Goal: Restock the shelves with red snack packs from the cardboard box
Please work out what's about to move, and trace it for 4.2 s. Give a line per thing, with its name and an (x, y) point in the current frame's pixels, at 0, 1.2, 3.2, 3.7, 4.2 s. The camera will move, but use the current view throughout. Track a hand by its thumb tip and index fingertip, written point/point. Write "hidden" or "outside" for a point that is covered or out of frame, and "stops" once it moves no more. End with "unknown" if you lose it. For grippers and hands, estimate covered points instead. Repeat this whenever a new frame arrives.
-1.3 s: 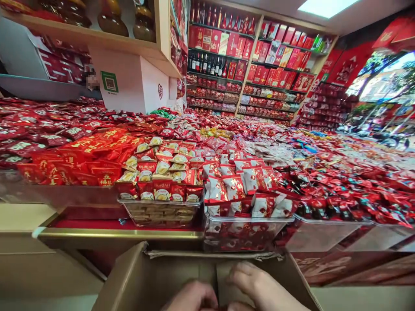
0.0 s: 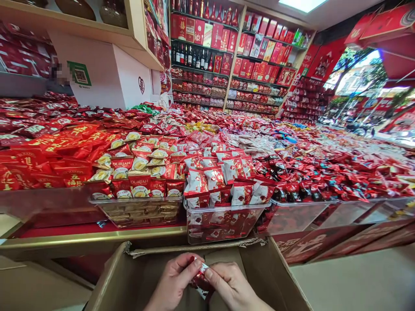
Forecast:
red and white snack pack: (202, 276) (204, 271) (204, 142) (203, 148) hidden
left hand: (202, 261)/(204, 267) (209, 271)/(198, 247) unknown
right hand: (206, 271)/(215, 293) (213, 274)/(214, 263) (203, 138)/(200, 139) (203, 145)/(199, 145) (231, 269)/(226, 260)

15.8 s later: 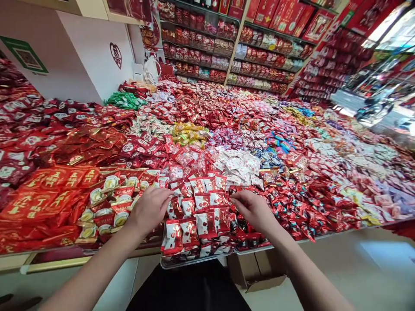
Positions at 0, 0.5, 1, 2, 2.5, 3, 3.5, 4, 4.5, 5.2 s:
red and white snack pack: hidden hidden hidden (192, 173) (192, 153) (216, 171) (216, 170) (216, 170) (216, 170) hidden
red and white snack pack: hidden hidden hidden hidden hidden hidden hidden hidden (228, 178) (209, 172)
left hand: (170, 199)/(173, 196) (177, 186)/(177, 184) (181, 183)/(184, 184) (186, 182)/(187, 182) (198, 154)/(200, 147) (201, 173)/(200, 172) (199, 176)/(198, 180) (208, 174)/(211, 174) (207, 174)/(211, 176) (191, 182)/(194, 182)
right hand: (233, 200)/(229, 201) (207, 177)/(206, 178) (198, 176)/(196, 179) (198, 169)/(198, 171) (197, 152)/(201, 154) (219, 167)/(222, 171) (215, 184)/(220, 189) (225, 175)/(224, 178) (234, 172)/(234, 175) (216, 167)/(217, 170)

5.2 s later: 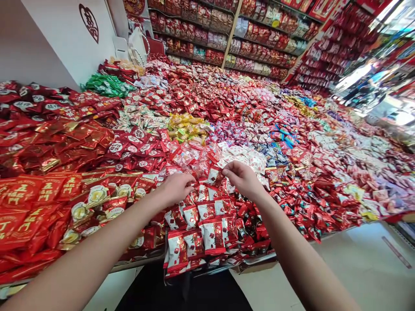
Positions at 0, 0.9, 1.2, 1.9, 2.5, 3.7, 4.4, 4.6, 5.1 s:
red and white snack pack: hidden hidden (206, 190) (208, 181) (190, 201) hidden hidden hidden hidden
left hand: (194, 187)/(196, 186) (181, 194)/(184, 193) (183, 198)/(184, 198) (171, 200)/(168, 204) (177, 206)/(177, 209) (201, 235)/(214, 218) (208, 232)/(218, 220) (201, 203)/(204, 197) (209, 190)/(216, 183)
right hand: (223, 171)/(224, 174) (198, 192)/(196, 191) (209, 201)/(206, 201) (213, 179)/(214, 181) (195, 192)/(191, 192) (235, 230)/(232, 214) (237, 232)/(234, 226) (238, 213)/(237, 215) (228, 182)/(228, 186)

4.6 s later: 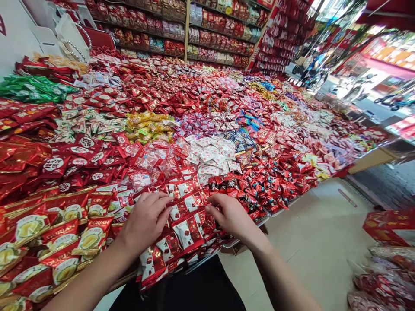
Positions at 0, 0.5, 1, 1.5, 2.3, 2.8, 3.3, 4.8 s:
red and white snack pack: hidden hidden hidden hidden (181, 179) (169, 183) (174, 193) (159, 198)
left hand: (169, 207)/(173, 200) (179, 190)/(185, 182) (172, 180)/(176, 177) (174, 184)/(177, 183) (173, 163)/(180, 168) (170, 179)/(170, 169) (173, 191)/(176, 182) (139, 197)/(143, 196)
right hand: (208, 207)/(208, 209) (198, 178)/(199, 182) (190, 179)/(190, 179) (194, 181)/(193, 182) (182, 173)/(178, 174) (185, 177)/(187, 181) (199, 186)/(199, 188) (177, 214)/(174, 208)

